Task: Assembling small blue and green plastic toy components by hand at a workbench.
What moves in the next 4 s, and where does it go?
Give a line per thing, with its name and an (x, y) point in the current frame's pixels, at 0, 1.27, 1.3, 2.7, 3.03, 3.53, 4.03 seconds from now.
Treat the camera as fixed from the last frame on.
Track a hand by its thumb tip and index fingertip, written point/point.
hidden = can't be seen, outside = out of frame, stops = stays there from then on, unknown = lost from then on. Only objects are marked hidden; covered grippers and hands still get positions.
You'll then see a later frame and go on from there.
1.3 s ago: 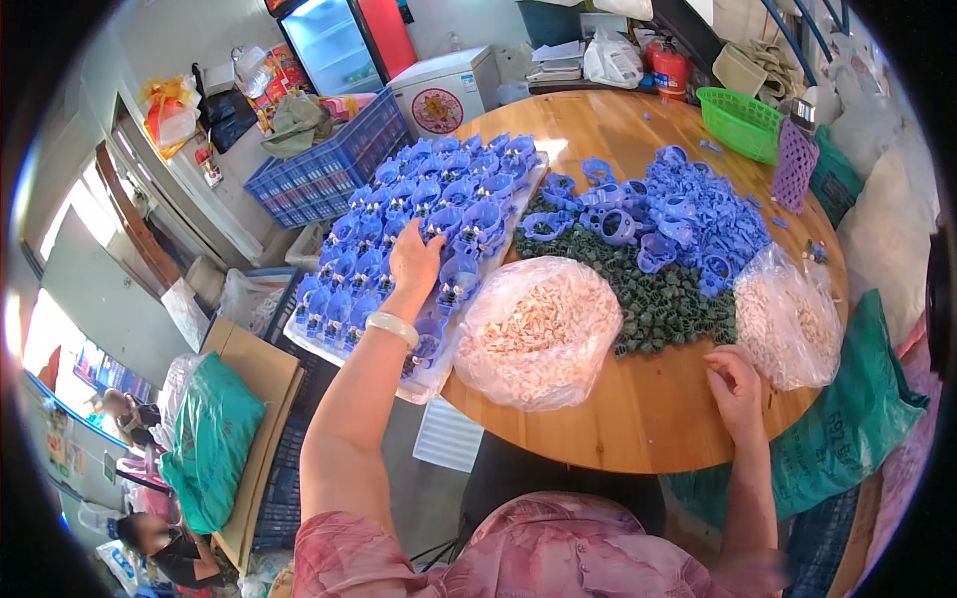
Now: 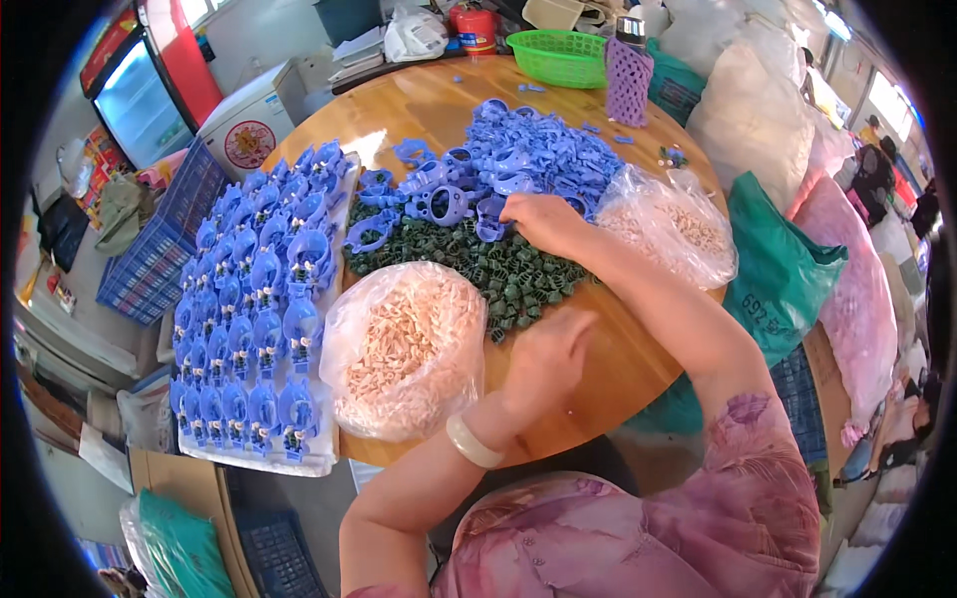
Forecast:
blue bear-shaped plastic toy shell: (492, 217) (538, 258) (541, 257) (709, 284) (599, 208) (548, 255) (540, 261)
left hand: (586, 333)/(590, 321) (518, 275)/(534, 263) (519, 274)/(536, 262) (663, 303)/(671, 263) (563, 245)/(573, 205) (528, 274)/(538, 255) (519, 279)/(535, 265)
right hand: (518, 227)/(504, 222) (605, 308)/(619, 297) (608, 303)/(620, 294) (547, 171)/(525, 177) (590, 185)/(570, 196) (617, 308)/(605, 296) (610, 321)/(606, 310)

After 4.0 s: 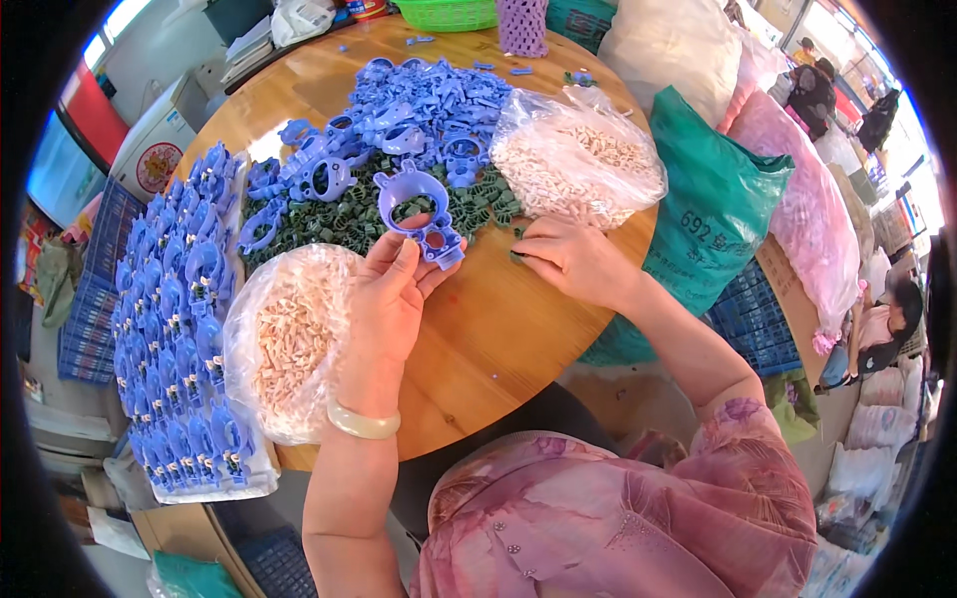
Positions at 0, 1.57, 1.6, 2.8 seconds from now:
small dark green plastic clip: (516, 256) (429, 248) stops
right hand: (530, 264)/(523, 253) (453, 257)/(455, 246) (454, 258)/(455, 247) (457, 266)/(452, 256)

